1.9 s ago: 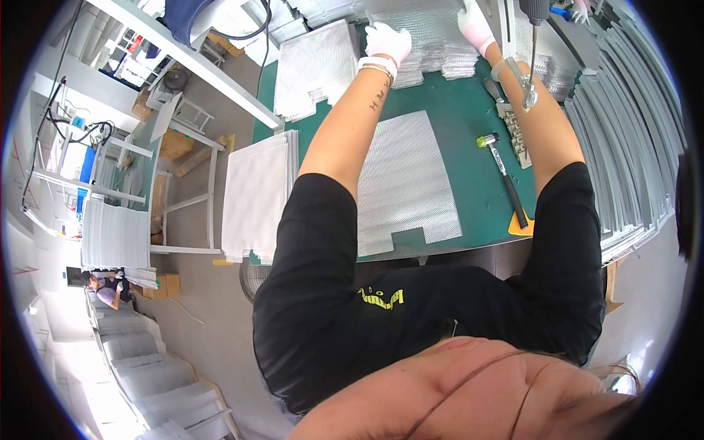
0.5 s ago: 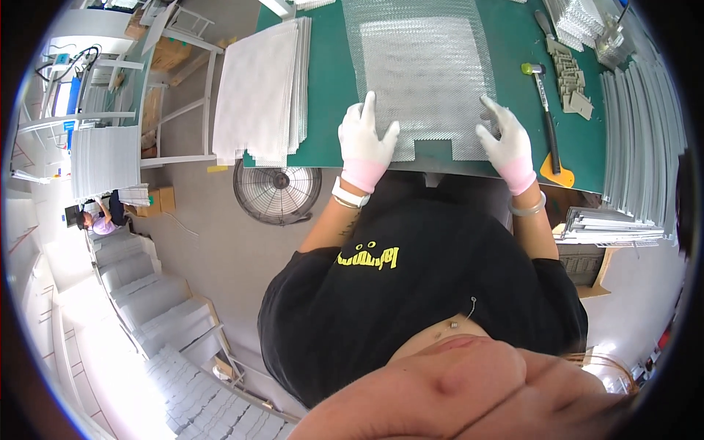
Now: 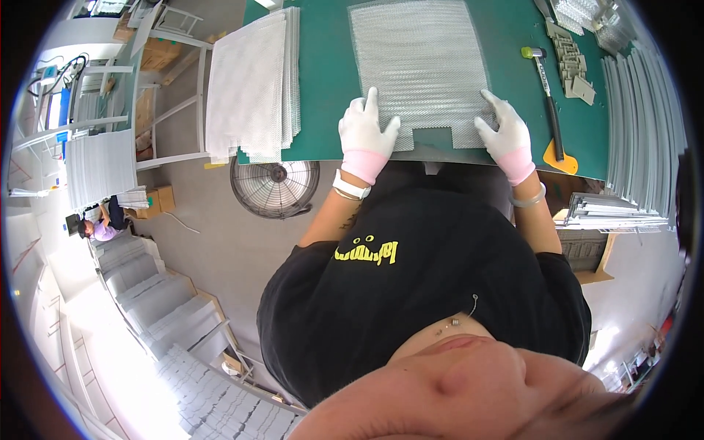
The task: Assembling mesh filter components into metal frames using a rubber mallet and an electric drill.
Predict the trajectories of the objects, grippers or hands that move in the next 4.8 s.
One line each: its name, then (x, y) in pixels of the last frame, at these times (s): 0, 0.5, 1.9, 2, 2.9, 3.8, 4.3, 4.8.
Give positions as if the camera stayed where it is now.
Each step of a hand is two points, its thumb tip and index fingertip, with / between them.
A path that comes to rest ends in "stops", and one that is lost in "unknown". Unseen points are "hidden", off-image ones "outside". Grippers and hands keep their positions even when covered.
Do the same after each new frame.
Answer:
thin notched metal mesh sheet: (420, 73) (421, 75) (405, 75) (405, 75) hidden hidden hidden hidden
thin notched metal mesh sheet: hidden hidden (346, 64) (342, 81) (422, 76) (427, 73) stops
left hand: (396, 120)/(371, 89) (396, 121)/(373, 91) (263, 81)/(308, 51) (247, 85)/(293, 45) (384, 58)/(360, 31) (375, 62)/(360, 38) (363, 100)/(336, 68) (393, 101)/(371, 63)
right hand: (480, 119)/(484, 91) (477, 120)/(481, 92) (459, 63)/(455, 53) (473, 112)/(470, 106) (482, 150)/(482, 139) (526, 97)/(527, 86) unknown

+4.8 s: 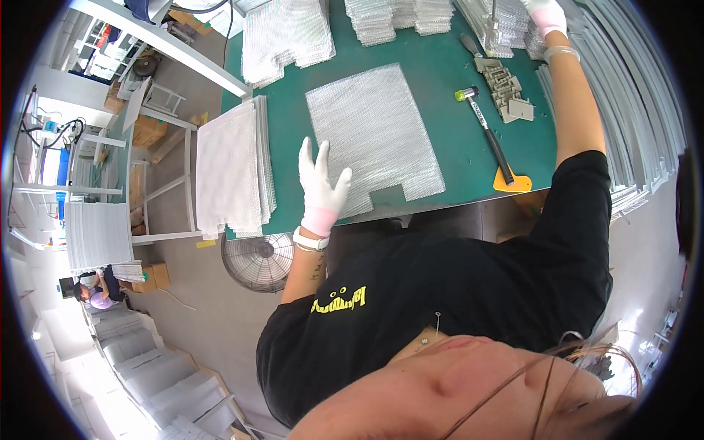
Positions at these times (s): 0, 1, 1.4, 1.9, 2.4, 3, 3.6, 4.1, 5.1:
stack of notched metal mesh sheets: (374, 139) (374, 139) (374, 139) (374, 139) (369, 144) (372, 176) stops
shiny coarse metal mesh sheet: hidden (351, 111) (363, 134) (369, 141) (369, 143) hidden hidden hidden hidden
grey plastic latch: (520, 110) (520, 110) (520, 110) (520, 110) (520, 110) (474, 190) (398, 227) stops
left hand: (348, 173)/(324, 143) (338, 160)/(318, 136) (355, 182)/(321, 154) (356, 181)/(326, 156) (348, 181)/(327, 156) (339, 239)/(336, 233) (369, 224)/(380, 223) (379, 225)/(388, 223) (384, 225)/(397, 229)
right hand: outside (440, 151)/(458, 107) (429, 169)/(443, 123) (427, 168)/(435, 138) (477, 126)/(476, 106) (464, 196)/(465, 188) (408, 223)/(396, 223) (401, 228)/(395, 228) (418, 212)/(415, 219)

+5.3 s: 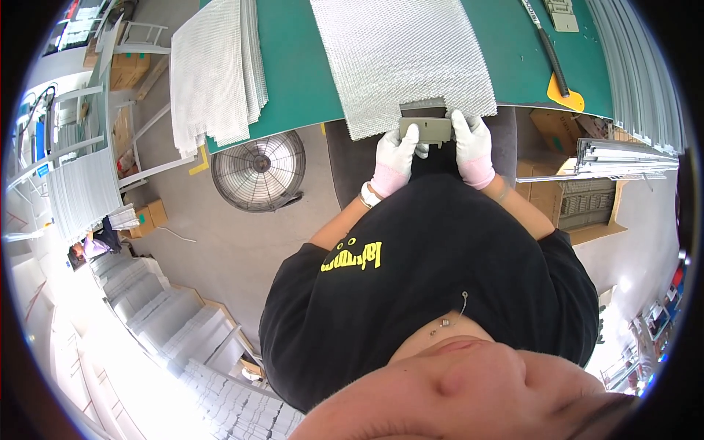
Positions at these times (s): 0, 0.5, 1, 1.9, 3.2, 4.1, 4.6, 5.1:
stack of notched metal mesh sheets: (404, 55) (404, 55) (404, 55) (425, 69) (433, 76) (437, 53) outside outside
grey plastic latch: (425, 130) (425, 127) (427, 124) (465, 131) (468, 141) (454, 108) (432, 44) (432, 44)
bendable aluminium frame strip: hidden hidden hidden (584, 175) (584, 175) (584, 175) (587, 178) (474, 141)
left hand: (411, 123)/(424, 131) (411, 123)/(423, 129) (410, 140)/(422, 131) (468, 107)/(471, 67) (463, 122)/(470, 81) (451, 85)/(468, 64) (470, 176)/(474, 172) (273, 103)/(316, 82)
right hand: (454, 112)/(447, 112) (455, 115)/(448, 120) (450, 124)/(440, 118) (484, 113)/(469, 116) (475, 117)/(465, 120) (439, 133)/(432, 135) (543, 174)/(540, 173) (591, 168)/(590, 159)

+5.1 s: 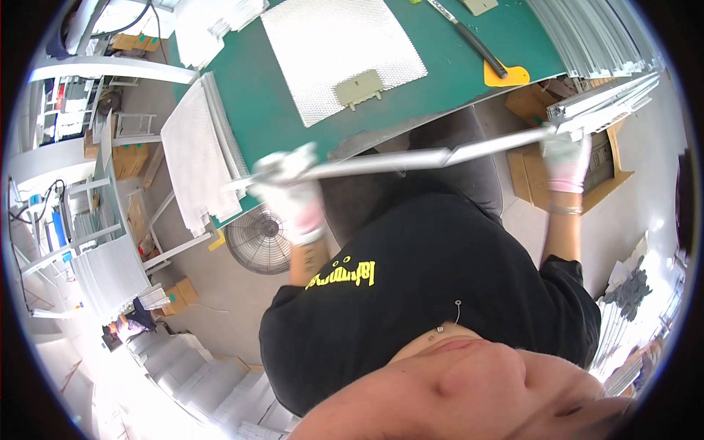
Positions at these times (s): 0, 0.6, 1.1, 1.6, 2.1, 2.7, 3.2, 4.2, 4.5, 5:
stack of notched metal mesh sheets: (339, 49) (339, 49) (339, 49) (318, 50) (315, 55) (310, 62) (278, 57) outside (254, 16) (266, 41)
grey plastic latch: (359, 88) (359, 88) (359, 88) (337, 88) (337, 96) (346, 101) (352, 147) (310, 68) (302, 98) (310, 105)
bendable aluminium frame strip: (407, 162) (439, 242) (463, 166) (456, 177) (453, 159) (448, 177) (444, 227) (324, 139) (281, 163) (267, 140)
left hand: (248, 181)/(277, 154) (293, 149)/(301, 132) (402, 123)/(421, 116) (383, 55)/(391, 48) (394, 73)/(400, 63) (288, 132)/(284, 106) (278, 199)/(240, 172) (260, 100)/(242, 90) (220, 112)/(209, 111) (234, 110)/(234, 136)
right hand: (565, 129)/(561, 122) outside/(421, 12) (427, 87)/(416, 88) (426, 97)/(417, 69) (392, 55)/(386, 43) (405, 62)/(396, 58) (436, 89)/(417, 55) (378, 22)/(370, 6) outside outside

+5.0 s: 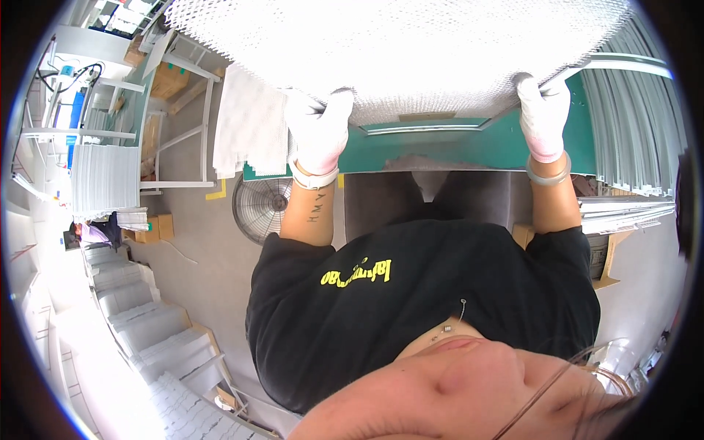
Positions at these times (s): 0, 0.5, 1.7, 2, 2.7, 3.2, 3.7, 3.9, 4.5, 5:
stack of notched metal mesh sheets: (418, 49) (421, 57) (423, 62) (421, 73) (433, 208) (431, 182) (440, 169) (449, 197) (437, 108) (429, 65)
grey plastic latch: (426, 117) (425, 124) (424, 121) (418, 123) (427, 131) (416, 128) (418, 117) (430, 123) (426, 122) (421, 120)
bendable aluminium frame strip: (424, 129) (429, 130) (429, 125) (421, 127) (420, 123) (417, 121) (415, 106) (429, 117) (425, 110) (421, 123)
left hand: (347, 84)/(335, 105) (365, 103)/(355, 84) (396, 121)/(339, 97) (320, 57)/(307, 36) (396, 192)/(422, 153) (350, 147)/(367, 148) (327, 221)/(371, 209) (394, 183)/(411, 161) (356, 146)/(352, 113) (333, 54)/(326, 45)
right hand: (515, 69)/(515, 57) (486, 86)/(484, 67) (595, 69)/(579, 55) (600, 86)/(582, 69) (528, 264)/(539, 242) (545, 181)/(542, 186) (533, 188)/(552, 190) (544, 230)/(561, 213) (574, 100)/(567, 92) (557, 43)/outside

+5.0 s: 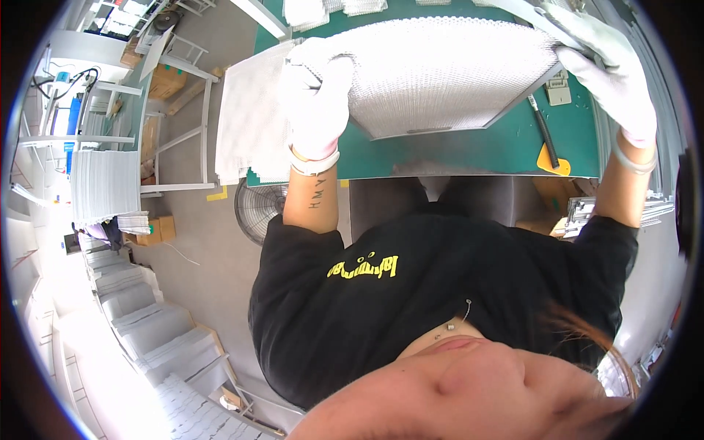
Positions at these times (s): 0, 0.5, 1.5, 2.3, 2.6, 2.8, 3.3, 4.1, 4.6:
stack of notched metal mesh sheets: (440, 77) (438, 85) (418, 82) (420, 86) (415, 86) (416, 86) (414, 93) (422, 99) (425, 98)
grey plastic latch: (429, 131) (428, 133) (417, 137) (413, 138) (411, 138) (411, 139) (414, 140) (418, 140) (421, 140)
bendable aluminium frame strip: (429, 134) (428, 136) (415, 141) (413, 142) (411, 142) (412, 143) (414, 144) (418, 144) (421, 143)
left hand: (339, 60)/(332, 51) (350, 74)/(347, 66) (314, 46)/(295, 29) (317, 49)/(299, 25) (318, 49)/(294, 25) (321, 47)/(300, 26) (316, 50)/(308, 32) (317, 55)/(302, 40) (339, 64)/(326, 44)
right hand: (566, 55)/(557, 1) (529, 50)/(496, 20) (491, 44)/(436, 14) (391, 49)/(332, 10) (395, 43)/(340, 20) (402, 49)/(336, 13) (407, 42)/(346, 31) (356, 68)/(338, 48) (407, 42)/(377, 14)

